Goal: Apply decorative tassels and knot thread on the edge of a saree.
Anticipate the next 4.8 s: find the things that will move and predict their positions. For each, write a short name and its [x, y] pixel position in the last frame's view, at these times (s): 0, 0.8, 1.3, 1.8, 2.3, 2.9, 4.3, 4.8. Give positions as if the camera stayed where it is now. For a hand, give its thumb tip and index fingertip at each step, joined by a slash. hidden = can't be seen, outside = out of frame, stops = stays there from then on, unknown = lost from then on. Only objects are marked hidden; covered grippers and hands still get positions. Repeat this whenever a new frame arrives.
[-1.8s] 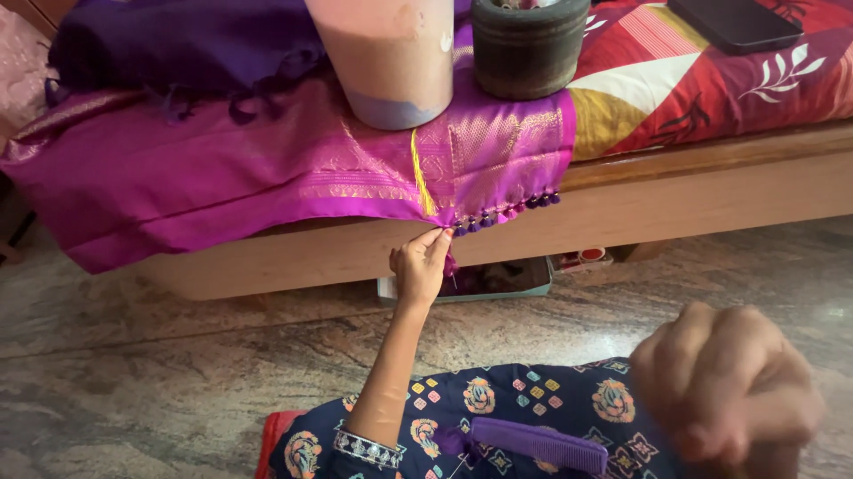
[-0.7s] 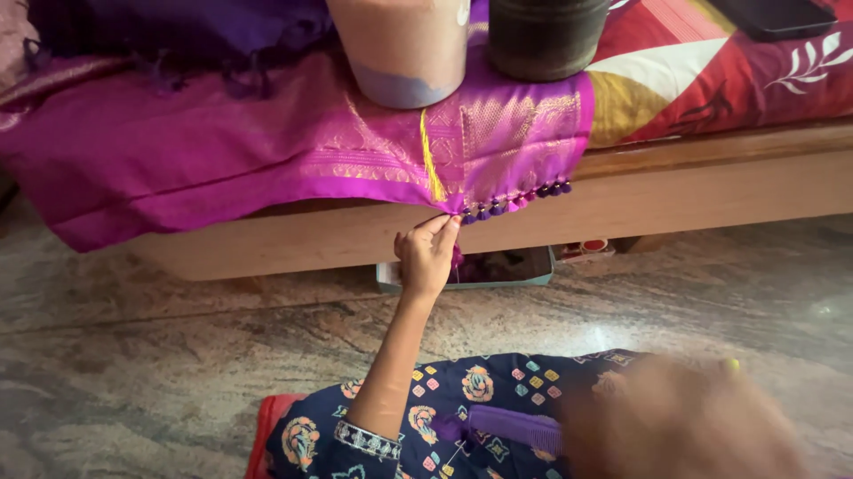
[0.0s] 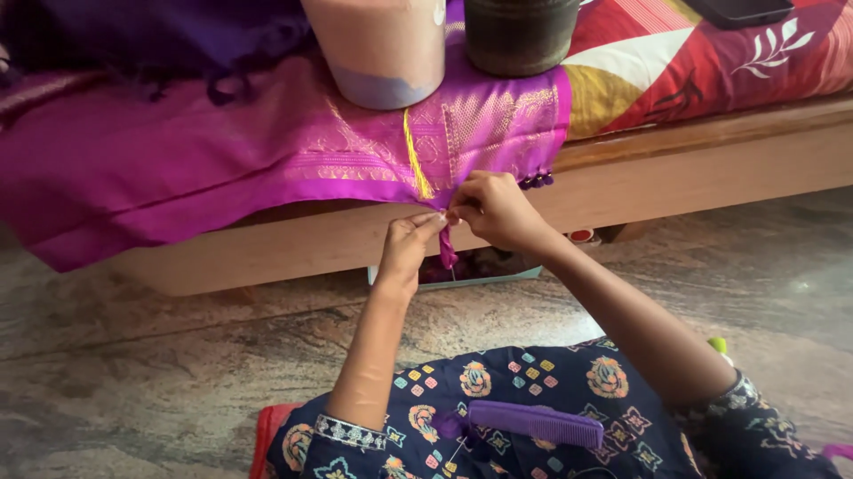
magenta thread bundle with needle: [448, 247] hidden hidden hidden hidden hidden [434, 201] [441, 224]
left hand: [443, 217]/[454, 217] [439, 223]/[438, 221] stops
right hand: [456, 211]/[454, 208] [414, 209]/[420, 204] [448, 214]/[437, 210] [437, 229]/[432, 221] [448, 209]/[432, 203] [442, 213]/[433, 206] [449, 209]/[443, 201] [462, 222]/[450, 212]

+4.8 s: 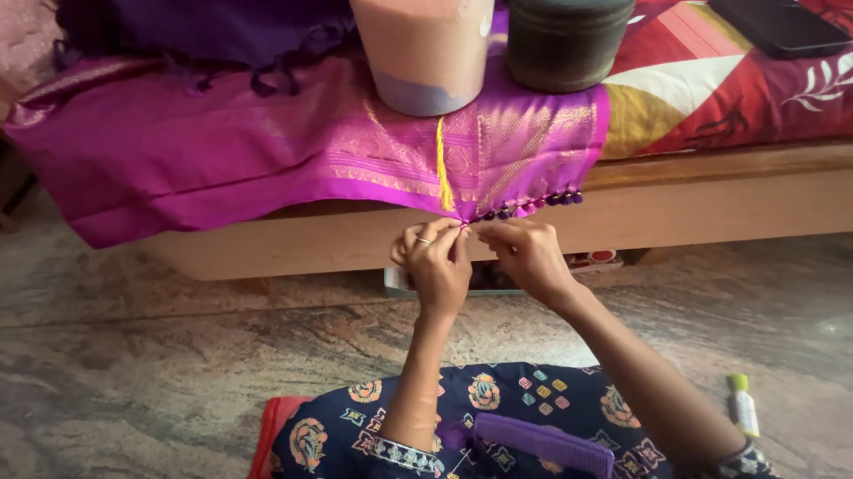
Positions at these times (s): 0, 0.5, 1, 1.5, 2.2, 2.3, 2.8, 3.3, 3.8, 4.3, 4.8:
magenta thread bundle with needle: [468, 237] [474, 260] [472, 252] [469, 253] [465, 253] [468, 253] [473, 256] [475, 262] [473, 259] [473, 253] [479, 255]
left hand: [467, 230]/[464, 229] [462, 226]/[466, 229] [468, 227]/[467, 232] [479, 235]/[472, 225] [464, 220]/[464, 216] [466, 224]/[463, 219] [467, 226]/[460, 230] [467, 224]/[462, 223] [455, 217]/[455, 217] [454, 224]/[451, 227] [474, 224]/[469, 216]
right hand: [491, 237]/[480, 226] [489, 228]/[480, 217] [480, 220]/[475, 220] [476, 215]/[471, 219] [476, 224]/[478, 223] [479, 221]/[481, 219] [475, 226]/[473, 220] [474, 229]/[475, 220] [485, 229]/[486, 230] [481, 233]/[483, 235] [485, 220]/[485, 211]

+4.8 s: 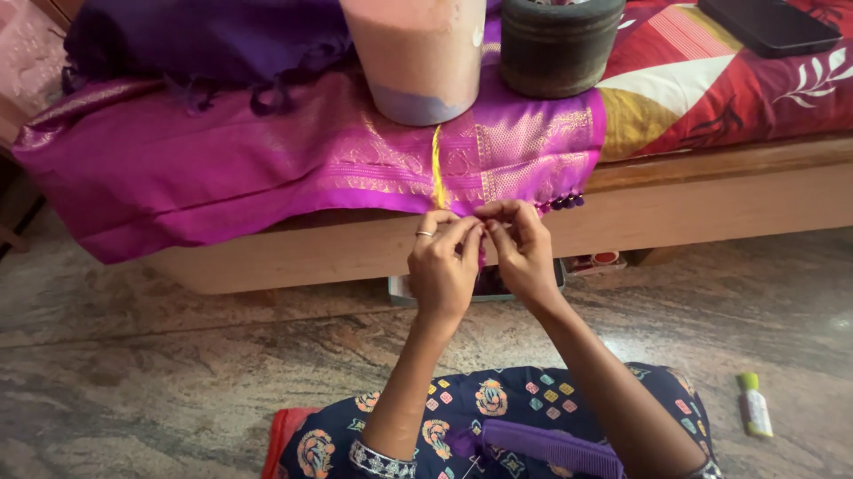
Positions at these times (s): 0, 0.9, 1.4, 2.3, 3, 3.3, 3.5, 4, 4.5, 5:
magenta thread bundle with needle: [481, 255] [484, 249] [485, 246] [489, 249] [489, 249] [489, 249] [489, 249] [482, 238] [482, 264] [481, 259]
large black-handled scissors: hidden hidden hidden hidden outside outside outside [586, 414] [563, 314] [559, 303]
left hand: [477, 225]/[472, 218] [479, 220]/[472, 218] [467, 210]/[469, 223] [450, 218]/[471, 225] [472, 215]/[461, 223] [464, 216]/[457, 232] [458, 214]/[451, 228] [460, 225]/[456, 221] [453, 227]/[458, 228] [461, 231]/[464, 234]
right hand: [488, 221]/[488, 212] [489, 224]/[488, 223] [507, 204]/[504, 205] [493, 227]/[492, 230] outside outside outside [624, 462]/[616, 435] [600, 360]/[606, 366] [590, 340]/[597, 352]

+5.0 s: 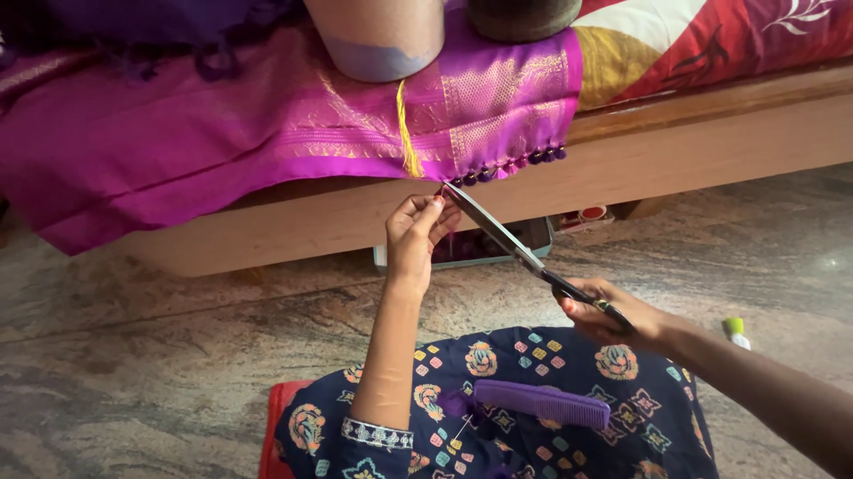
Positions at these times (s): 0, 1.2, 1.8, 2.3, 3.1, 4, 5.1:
magenta thread bundle with needle: [449, 226] [449, 224] [455, 229] [453, 241] [450, 241] [455, 248] [452, 269]
large black-handled scissors: [538, 267] [580, 267] [585, 235] [579, 214] [556, 213] [556, 225] hidden
left hand: [436, 200]/[440, 203] [449, 187]/[457, 196] [450, 187]/[460, 200] [450, 206]/[464, 210] [449, 214]/[462, 216] [449, 215]/[458, 219] [437, 241]/[453, 243]
right hand: [569, 302]/[577, 314] [601, 307]/[619, 307] [607, 287]/[599, 239] [606, 267]/[636, 235] [586, 258]/[605, 229] [586, 275]/[592, 246] [463, 299]/[465, 289]

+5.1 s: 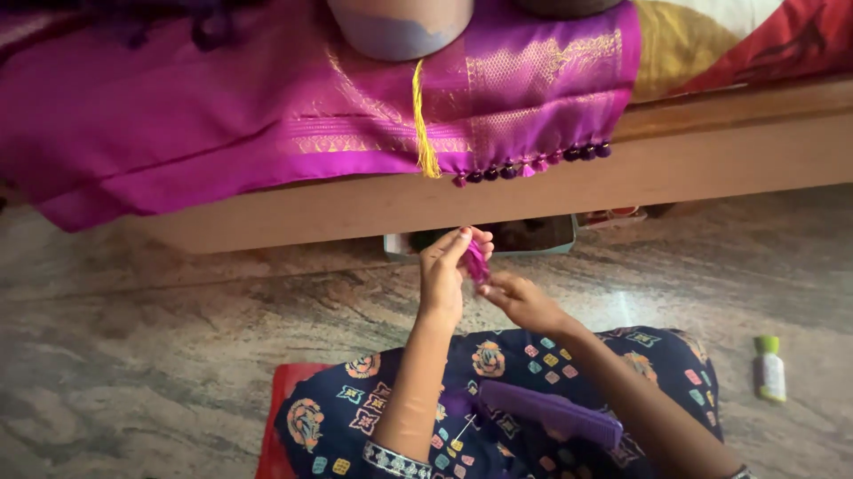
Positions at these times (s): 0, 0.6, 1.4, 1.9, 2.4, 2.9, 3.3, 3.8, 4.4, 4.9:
magenta thread bundle with needle: [476, 262] [646, 340] [639, 362] [732, 431] [732, 431] hidden hidden hidden hidden hidden
left hand: [463, 231]/[480, 235] [454, 243]/[447, 242] [472, 188]/[473, 183] [449, 166]/[464, 165] [466, 167]/[471, 167] [490, 186]/[494, 188] [486, 187]/[493, 184] [482, 170]/[499, 169] [517, 197]/[511, 199] [527, 191]/[533, 182]
right hand: [483, 293]/[485, 282] [647, 364]/[648, 358] [677, 402]/[694, 406] outside unknown

